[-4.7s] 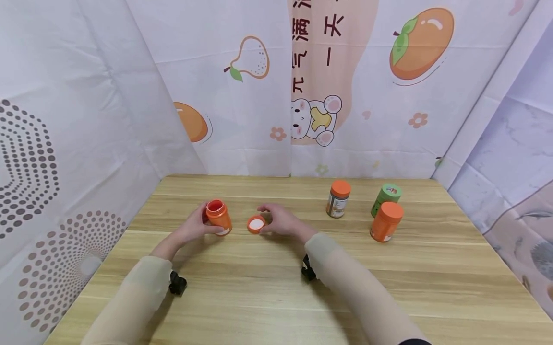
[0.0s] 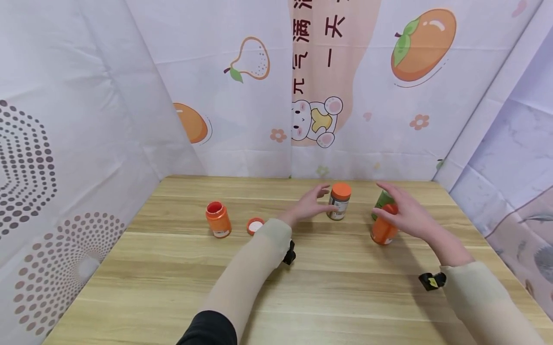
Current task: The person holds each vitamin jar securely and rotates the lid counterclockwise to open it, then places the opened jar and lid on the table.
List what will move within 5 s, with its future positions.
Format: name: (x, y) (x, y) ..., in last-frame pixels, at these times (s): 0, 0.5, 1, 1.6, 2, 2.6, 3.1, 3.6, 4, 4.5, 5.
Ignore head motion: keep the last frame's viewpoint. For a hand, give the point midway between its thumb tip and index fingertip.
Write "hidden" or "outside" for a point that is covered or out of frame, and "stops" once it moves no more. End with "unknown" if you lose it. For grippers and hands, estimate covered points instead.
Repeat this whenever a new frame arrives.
grey vitamin jar with white label: (338, 208) (338, 208) (333, 206) (317, 200) (299, 199) (284, 208) (275, 216) (277, 218) (283, 223) (289, 227) (290, 229)
orange lid of the grey jar: (341, 191) (341, 191) (336, 190) (324, 184) (310, 183) (297, 194) (293, 204) (298, 209) (306, 217) (313, 222) (315, 224)
left hand: (334, 196) (342, 199) (337, 198) (322, 190) (308, 190) (296, 202) (286, 216) (287, 222) (293, 226) (298, 230) (300, 232)
right hand: (375, 197) (373, 186) (367, 184) (355, 184) (349, 187) (343, 198) (333, 205) (322, 211) (318, 213) (314, 217) (312, 224)

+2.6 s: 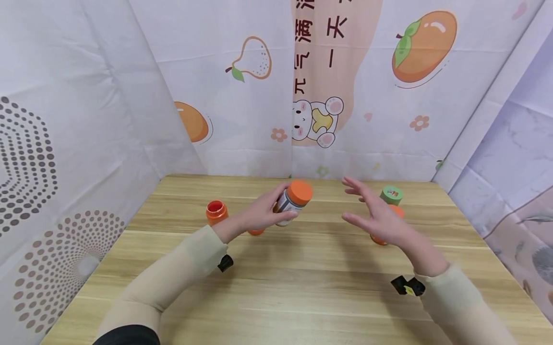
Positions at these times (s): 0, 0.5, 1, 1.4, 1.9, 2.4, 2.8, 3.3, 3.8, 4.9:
grey vitamin jar with white label: (289, 206) (281, 214) (282, 217) (288, 222) (292, 224) (294, 226) stops
orange lid of the grey jar: (300, 193) (295, 203) (300, 208) (309, 216) (315, 221) (317, 222) (318, 223) stops
left hand: (297, 201) (288, 215) (289, 221) (294, 225) (299, 229) (301, 231) stops
right hand: (344, 197) (334, 204) (323, 211) (320, 213) (316, 216) (313, 223) (314, 227) (317, 228) (320, 231) (318, 226)

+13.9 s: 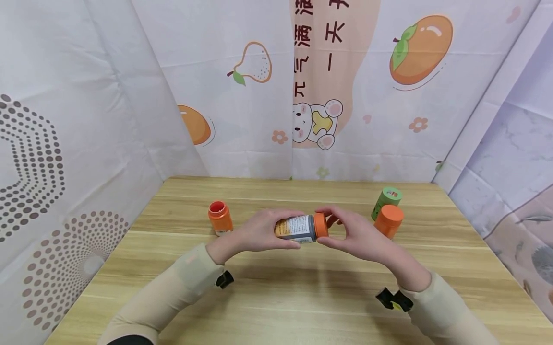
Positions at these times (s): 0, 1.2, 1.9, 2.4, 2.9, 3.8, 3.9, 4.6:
grey vitamin jar with white label: (295, 228) (294, 226) (293, 227) (293, 228) (291, 224) (280, 213) (279, 212) (276, 206)
orange lid of the grey jar: (321, 225) (320, 225) (319, 225) (319, 225) (323, 220) (329, 208) (329, 208) (324, 201)
left hand: (302, 233) (301, 232) (300, 233) (299, 234) (296, 229) (283, 218) (282, 217) (277, 208)
right hand: (316, 229) (317, 230) (314, 220) (312, 227) (318, 222) (325, 211) (325, 210) (321, 203)

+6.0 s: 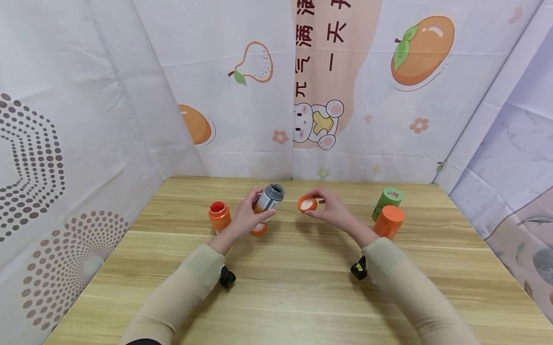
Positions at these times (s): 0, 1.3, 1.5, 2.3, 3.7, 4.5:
grey vitamin jar with white label: (269, 199) (269, 198) (269, 198) (270, 197) (282, 204) (283, 205)
orange lid of the grey jar: (308, 204) (305, 214) stops
left hand: (269, 201) (267, 197) (267, 196) (268, 195) (282, 201) (283, 203)
right hand: (303, 207) (303, 216) (303, 216) (304, 217) (320, 209) (331, 207)

